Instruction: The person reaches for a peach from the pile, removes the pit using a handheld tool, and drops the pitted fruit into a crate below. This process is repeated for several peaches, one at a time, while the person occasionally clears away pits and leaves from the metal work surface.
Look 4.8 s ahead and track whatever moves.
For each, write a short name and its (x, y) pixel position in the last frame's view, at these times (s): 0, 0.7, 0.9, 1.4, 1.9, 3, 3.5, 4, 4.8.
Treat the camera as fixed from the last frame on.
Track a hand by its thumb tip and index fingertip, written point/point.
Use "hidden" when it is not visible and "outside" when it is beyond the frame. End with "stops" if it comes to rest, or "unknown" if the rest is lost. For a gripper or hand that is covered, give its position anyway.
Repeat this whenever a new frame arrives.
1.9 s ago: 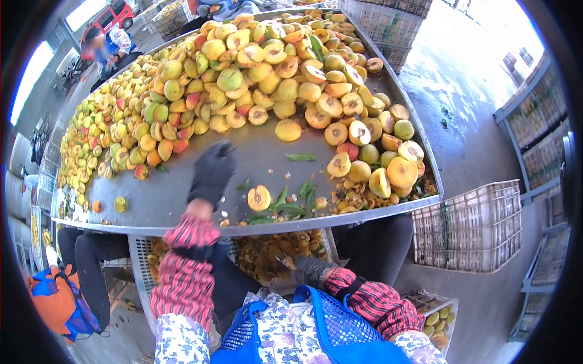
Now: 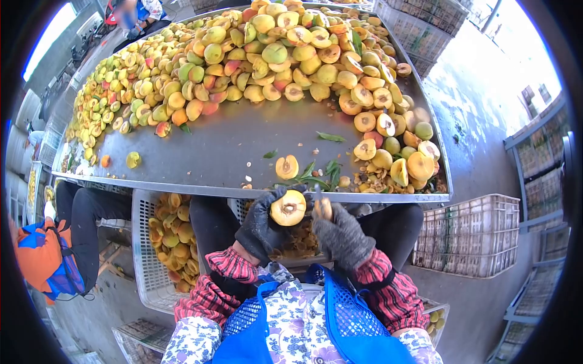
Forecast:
wooden-handled pitting tool: (322, 207) (302, 220) (299, 221) (294, 231) (292, 232) (284, 231) (316, 239) hidden hidden
yellow peach half: (288, 208) (288, 213) (290, 214) (288, 220) (286, 220) (288, 216) (167, 231) hidden hidden
left hand: (297, 215)/(301, 193) (279, 199)/(291, 192) (289, 205)/(292, 196) (291, 222)/(292, 211) (289, 220)/(289, 209) (280, 211)/(284, 202) (157, 222)/(163, 213) (188, 194)/(184, 188) (166, 270)/(155, 267)
right hand: (312, 223)/(315, 213) (296, 239)/(302, 230) (292, 241)/(301, 230) (291, 248)/(297, 240) (291, 250)/(300, 239) (282, 248)/(282, 252) (314, 254)/(316, 255) (304, 258)/(311, 252) (303, 265)/(309, 257)

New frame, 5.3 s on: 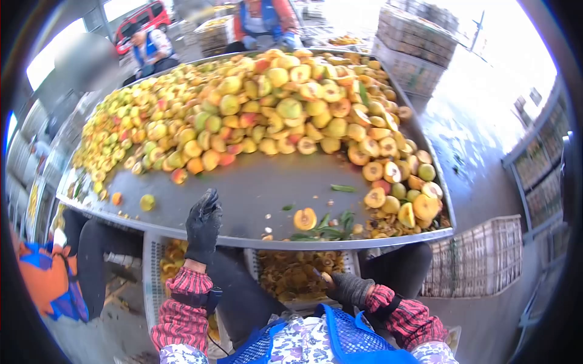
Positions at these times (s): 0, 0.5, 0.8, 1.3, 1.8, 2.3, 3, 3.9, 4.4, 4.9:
wooden-handled pitting tool: (325, 278) (421, 139) (406, 119) (403, 132) (399, 149) (391, 174) (366, 210) (338, 250) (327, 255) (314, 269)
large yellow peach half: hidden hidden hidden hidden hidden (318, 175) (344, 227) (308, 245) (311, 252) (305, 260)
bunch of peach halves: (372, 138) (372, 138) (375, 146) (370, 169) (318, 196) (299, 191) stops
left hand: (218, 212)/(211, 194) (374, 116)/(371, 102) (392, 112)/(385, 103) (386, 133)/(378, 130) (323, 166)/(325, 156) (323, 192)/(311, 176) (350, 240)/(351, 205) (302, 229)/(321, 217) (314, 242)/(322, 231) (312, 255)/(319, 245)
right hand: (326, 293)/(329, 286) (413, 153)/(414, 148) (402, 131)/(402, 124) (380, 150)/(378, 142) (345, 174)/(343, 164) (383, 191)/(381, 181) (359, 227)/(353, 223) (340, 271)/(340, 251) (329, 276)/(336, 264) (315, 289)/(323, 276)

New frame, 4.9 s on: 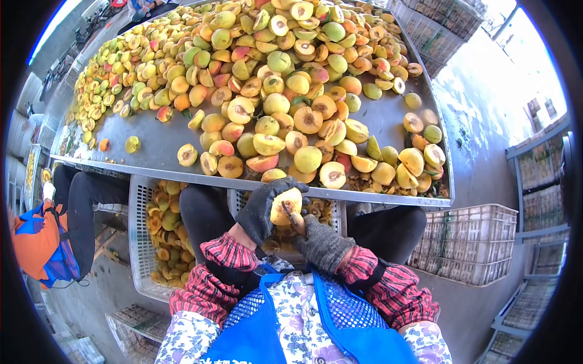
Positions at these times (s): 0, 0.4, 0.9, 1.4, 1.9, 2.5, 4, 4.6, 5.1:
wooden-handled pitting tool: (294, 217) (295, 220) (293, 223) (316, 221) (309, 223) (286, 212) (286, 226) (309, 229) (303, 234)
large yellow peach half: (285, 207) (287, 207) (292, 208) (160, 192) hidden hidden hidden hidden hidden
yellow peach half: (187, 155) (187, 155) (187, 155) (187, 155) (191, 149) (266, 199) (282, 213) hidden hidden
left hand: (293, 201)/(302, 191) (286, 197)/(294, 185) (289, 201)/(295, 188) (171, 187)/(169, 180) (193, 151)/(187, 143) (249, 171)/(275, 169) (282, 197)/(285, 191) (239, 188)/(238, 187) (210, 163)/(213, 146)
right hand: (293, 241)/(304, 227) (295, 247)/(300, 236) (297, 248)/(294, 249) (318, 253)/(309, 240) (309, 248)/(307, 241) (281, 234)/(288, 221) (282, 250)/(281, 247) (307, 243)/(312, 241) (301, 248)/(306, 244)

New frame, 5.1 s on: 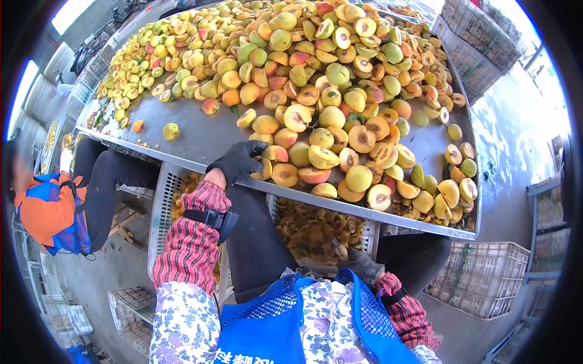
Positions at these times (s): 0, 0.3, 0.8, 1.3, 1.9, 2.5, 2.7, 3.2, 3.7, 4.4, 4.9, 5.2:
wooden-handled pitting tool: (341, 250) (350, 240) (368, 206) (346, 215) (343, 230) (333, 234) (332, 237) (339, 241) (328, 249) (344, 236) (339, 231) (332, 235)
yellow peach half: (262, 169) (263, 167) (339, 210) (336, 223) (329, 218) (331, 222) (331, 221) (337, 221) hidden hidden hidden hidden
orange-yellow peach half: (285, 175) (285, 175) (285, 175) (285, 175) (285, 175) (285, 175) (285, 175) (285, 175) (285, 175) (303, 196) (330, 222) (330, 222)
left hand: (261, 167)/(264, 149) (262, 169)/(261, 157) (345, 221)/(348, 200) (340, 211)/(348, 200) (323, 195)/(342, 192) (329, 204)/(344, 204) (328, 204)/(341, 204) (339, 205)/(350, 206) (250, 174)/(240, 166) (306, 186)/(322, 175) (325, 198)/(345, 200) (325, 200)/(340, 203)
right hand: (337, 264)/(342, 260) (342, 253)/(343, 249) (348, 219)/(351, 215) (334, 230)/(343, 221) (333, 248)/(343, 237) (323, 254)/(332, 242) (324, 256)/(325, 251) (345, 264)/(333, 266) (329, 266)/(334, 258) (339, 256)/(347, 246) (332, 253)/(344, 241) (327, 257)/(338, 243)

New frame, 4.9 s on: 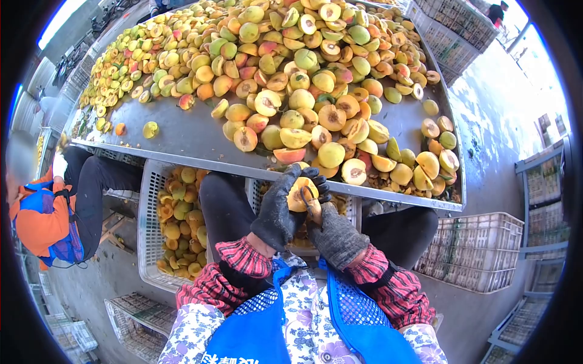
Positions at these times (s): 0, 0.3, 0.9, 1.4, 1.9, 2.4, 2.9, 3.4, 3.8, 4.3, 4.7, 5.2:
wooden-handled pitting tool: (312, 206) (308, 211) (305, 211) (323, 215) (330, 209) (319, 214) (340, 188) (349, 190) (338, 191) (323, 205) (318, 207) (311, 216)
orange-yellow peach half: (301, 195) (303, 198) (304, 196) (313, 200) (285, 189) hidden hidden hidden hidden hidden hidden hidden
red-blushed peach half: (245, 138) (245, 138) (245, 138) (245, 138) (245, 138) (244, 134) (288, 170) (328, 206) (320, 194) (317, 195) (315, 198) (307, 208)
left hand: (292, 170)/(313, 171) (296, 175)/(312, 178) (295, 178)/(311, 180) (305, 175)/(322, 180) (296, 187)/(298, 177) (240, 140)/(232, 125) (289, 177)/(289, 154) (323, 211)/(330, 189) (311, 174)/(331, 171) (303, 171)/(325, 170) (301, 176)/(321, 172) (310, 200)/(315, 191)
right hand: (307, 228)/(320, 216) (304, 234)/(315, 219) (301, 231)/(301, 235) (331, 238)/(320, 238) (319, 227)/(318, 217) (313, 229)/(318, 226) (328, 207)/(327, 200) (339, 202)/(334, 194) (328, 204)/(327, 191) (316, 223)/(325, 216) (308, 225)/(317, 217) (305, 240)/(313, 225)

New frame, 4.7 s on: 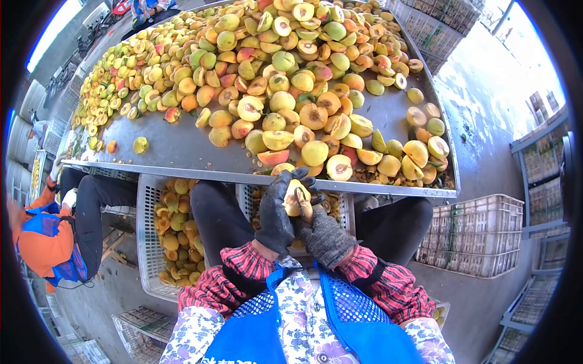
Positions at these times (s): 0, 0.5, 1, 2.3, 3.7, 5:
wooden-handled pitting tool: (304, 206) (298, 216) (296, 220) (299, 217) (326, 203) (312, 202)
red-blushed peach half: (296, 197) (292, 209) (291, 210) (292, 204) hidden hidden
yellow peach half: (220, 136) (220, 136) (220, 136) (220, 136) (244, 163) (293, 193)
left hand: (282, 176)/(302, 171) (296, 200)/(301, 191) (296, 202)/(301, 193) (285, 186)/(302, 186) (230, 139)/(259, 148) (285, 173)/(305, 166)
right hand: (295, 225)/(305, 217) (294, 240)/(301, 225) (295, 240)/(300, 229) (301, 236)/(294, 237) (317, 222)/(320, 214) (308, 222)/(319, 212)

